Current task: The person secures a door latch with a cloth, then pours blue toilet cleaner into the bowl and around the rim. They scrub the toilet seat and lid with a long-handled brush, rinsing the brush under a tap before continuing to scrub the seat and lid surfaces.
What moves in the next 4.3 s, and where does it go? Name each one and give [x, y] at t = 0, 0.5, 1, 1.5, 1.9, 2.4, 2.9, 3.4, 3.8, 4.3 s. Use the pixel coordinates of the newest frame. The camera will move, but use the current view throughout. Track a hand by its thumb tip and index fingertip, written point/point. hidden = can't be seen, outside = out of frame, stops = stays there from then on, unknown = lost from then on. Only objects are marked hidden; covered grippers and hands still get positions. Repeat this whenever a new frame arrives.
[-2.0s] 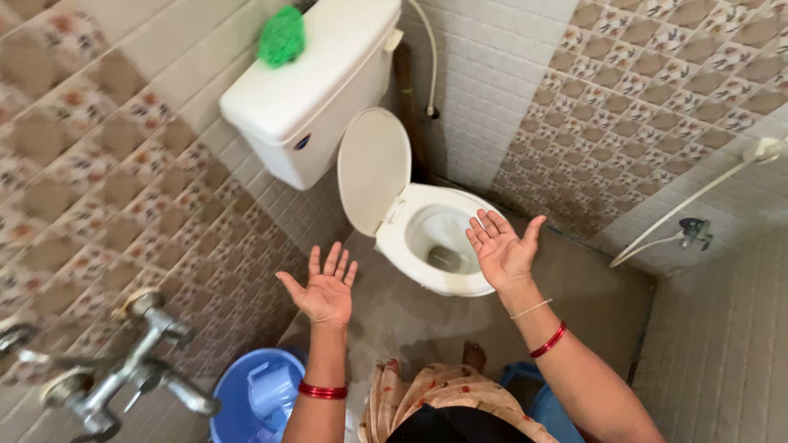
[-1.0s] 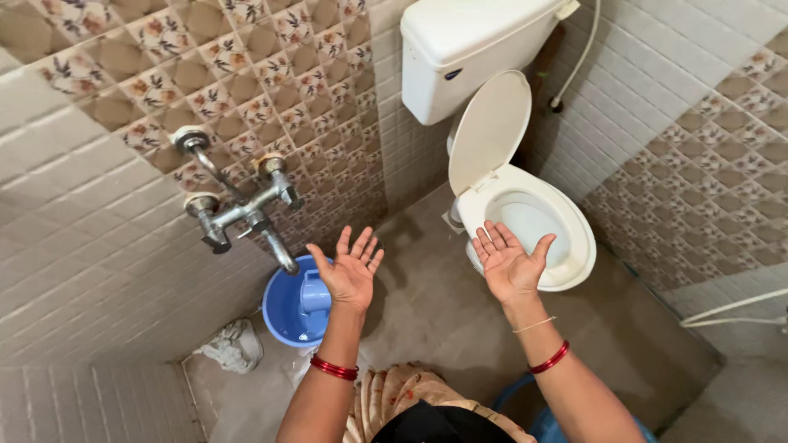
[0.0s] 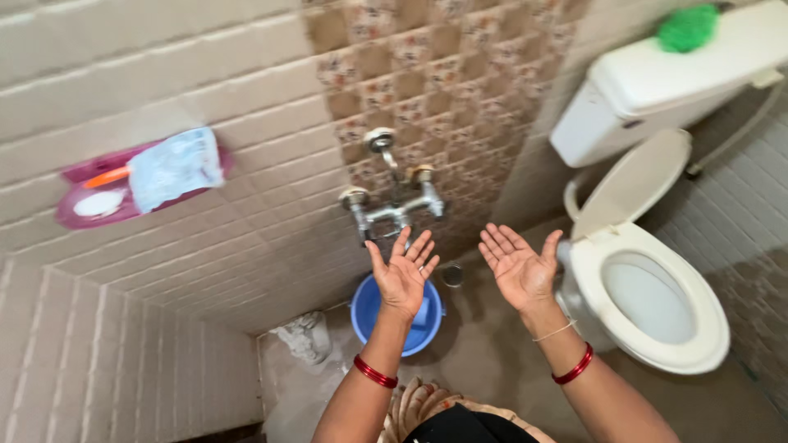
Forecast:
light blue plastic pouch: [175, 169] [175, 169] [175, 169] [171, 147] [158, 141] [312, 168] [391, 241] [429, 261] [468, 275] [504, 286]
left hand: [367, 244]/[411, 225] [256, 241]/[305, 211] [173, 226]/[219, 192] [164, 204]/[213, 180] [158, 197]/[213, 167] [293, 194]/[310, 185] [391, 231]/[384, 219] [428, 237]/[418, 238] [477, 251]/[475, 249] [499, 268]/[491, 270]
right hand: [561, 232]/[498, 225] [407, 191]/[352, 201] [282, 163]/[270, 177] [242, 146]/[243, 151] [228, 133]/[229, 132] [368, 137]/[366, 140] [408, 222]/[408, 220] [438, 240]/[439, 236] [485, 256]/[490, 254] [504, 273]/[514, 273]

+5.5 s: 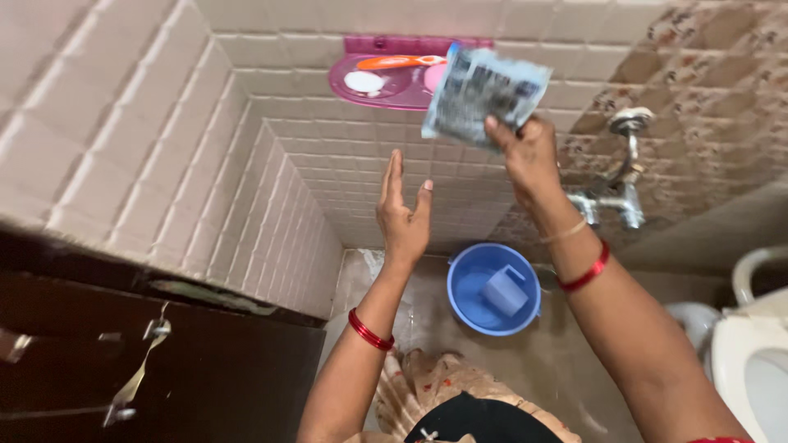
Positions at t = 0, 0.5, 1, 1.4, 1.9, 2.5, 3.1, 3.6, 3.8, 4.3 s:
light blue plastic pouch: [485, 96] [400, 44] [400, 44] [400, 44] hidden hidden hidden hidden hidden hidden
pale green cloth strip: [212, 297] [212, 297] [212, 297] [212, 297] [75, 312] [66, 339] outside outside outside [48, 429]
left hand: [426, 184]/[396, 151] [385, 186]/[340, 158] [289, 253]/[256, 245] [205, 313]/[189, 303] [207, 305]/[182, 294] [231, 304]/[202, 288] [218, 376]/[218, 367] [222, 362]/[221, 353] [214, 356]/[208, 348] [210, 338]/[208, 323]
right hand: [489, 126]/[486, 117] [413, 79]/[466, 23] [286, 230]/[281, 200] [237, 305]/[223, 287] [226, 293]/[206, 266] [219, 291]/[216, 283] [226, 316]/[220, 307] [244, 310]/[243, 304] [232, 339]/[209, 321] [211, 340]/[201, 337]

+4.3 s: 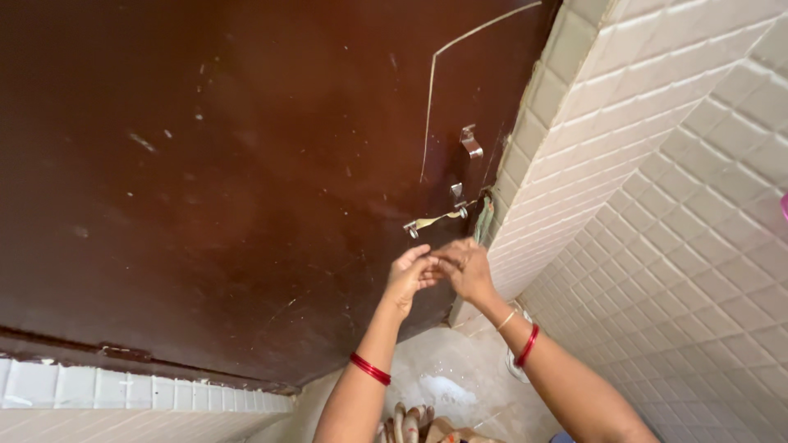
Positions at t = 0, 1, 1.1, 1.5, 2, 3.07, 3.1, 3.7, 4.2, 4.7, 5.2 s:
pale green cloth strip: [484, 221] [476, 217] [476, 218] [484, 223] [411, 246] [450, 227] [448, 227] [445, 220] stops
left hand: [429, 260]/[428, 249] [412, 243]/[408, 238] [413, 243]/[409, 237] [418, 247]/[417, 243] [393, 264]/[389, 265] [433, 263]/[430, 266] [434, 258]/[433, 260] [424, 237]/[438, 242] [440, 245]/[440, 243] [437, 252]/[435, 252] [431, 247]/[436, 261]
right hand: [439, 262]/[436, 254] [429, 236]/[428, 230] [429, 236]/[428, 230] [430, 246]/[426, 239] [426, 251]/[425, 241] [469, 243]/[476, 224] [467, 243]/[475, 224] [437, 270]/[433, 262] [451, 264]/[451, 258] [437, 240]/[438, 237] [461, 248]/[454, 241]

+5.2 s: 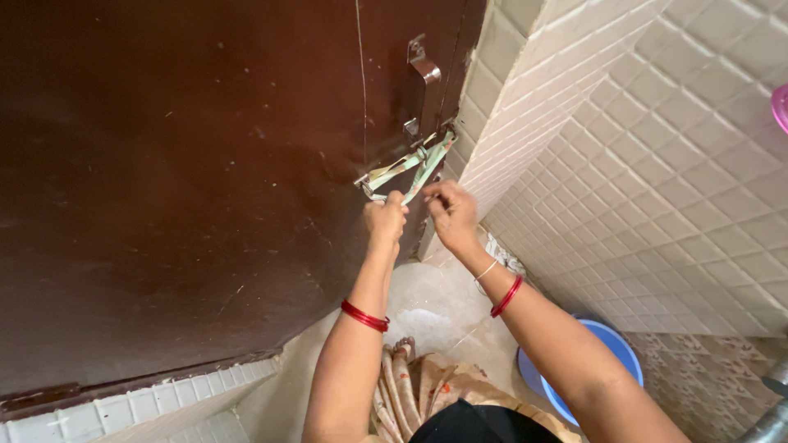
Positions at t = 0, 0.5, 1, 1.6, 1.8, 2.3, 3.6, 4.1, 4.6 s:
pale green cloth strip: [412, 174] [412, 175] [409, 171] [418, 174] [423, 175] [422, 173] [408, 180] [428, 179] [407, 219]
left hand: [398, 198]/[405, 213] [391, 203]/[393, 213] [391, 195]/[396, 196] [418, 203]/[413, 189] [414, 197]/[415, 194] [415, 199]/[419, 189] [412, 209]/[413, 194] [420, 215]/[420, 197] [551, 244]/[556, 233]
right hand: [432, 199]/[424, 191] [407, 205]/[403, 205] [412, 188]/[413, 191] [432, 227]/[420, 215] [433, 211]/[431, 200] [435, 183]/[436, 177] [425, 201]/[425, 193] [456, 192]/[458, 187] [566, 245]/[559, 241]

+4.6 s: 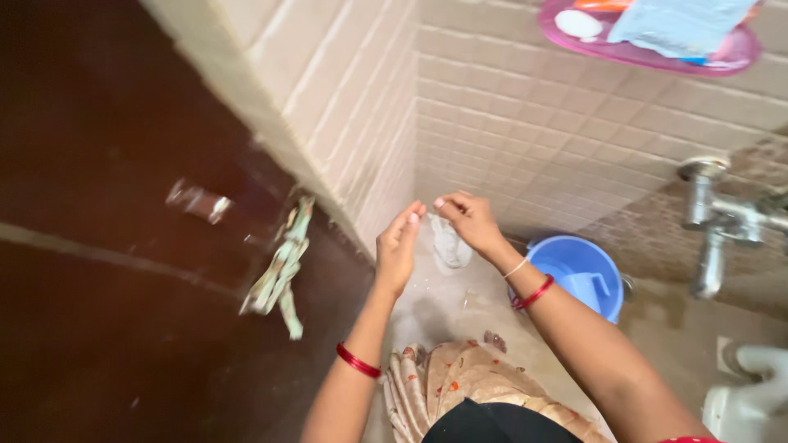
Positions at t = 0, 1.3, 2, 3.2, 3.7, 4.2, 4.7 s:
left hand: [414, 217]/[418, 204] [682, 272]/[700, 303] outside outside outside outside [545, 397]/[538, 414]
right hand: [441, 205]/[437, 204] outside/[769, 387] outside outside outside outside outside

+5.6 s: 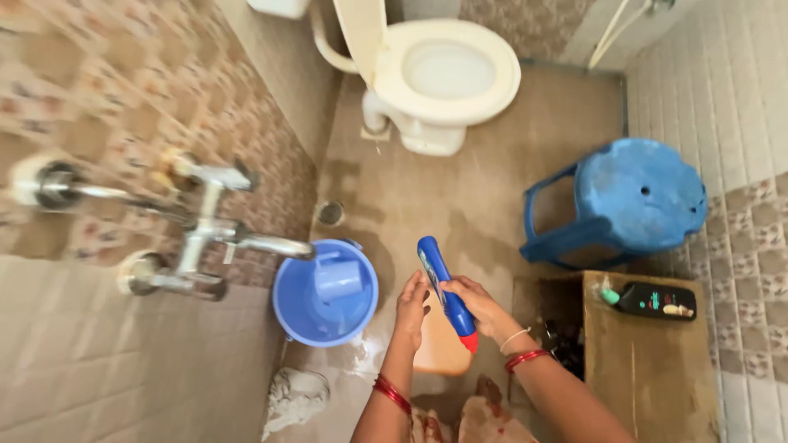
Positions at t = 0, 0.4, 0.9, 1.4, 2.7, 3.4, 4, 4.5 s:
blue toilet cleaner bottle with red cap: [446, 290] [420, 262] [426, 238] [524, 110] outside outside outside outside
left hand: [422, 281]/[419, 274] [417, 254]/[417, 245] [444, 248]/[418, 212] [511, 124]/[499, 115] outside outside outside outside
right hand: [442, 284]/[439, 281] [437, 247]/[443, 231] [451, 210]/[441, 223] [517, 151]/[521, 115] [502, 36]/[503, 33] outside outside outside

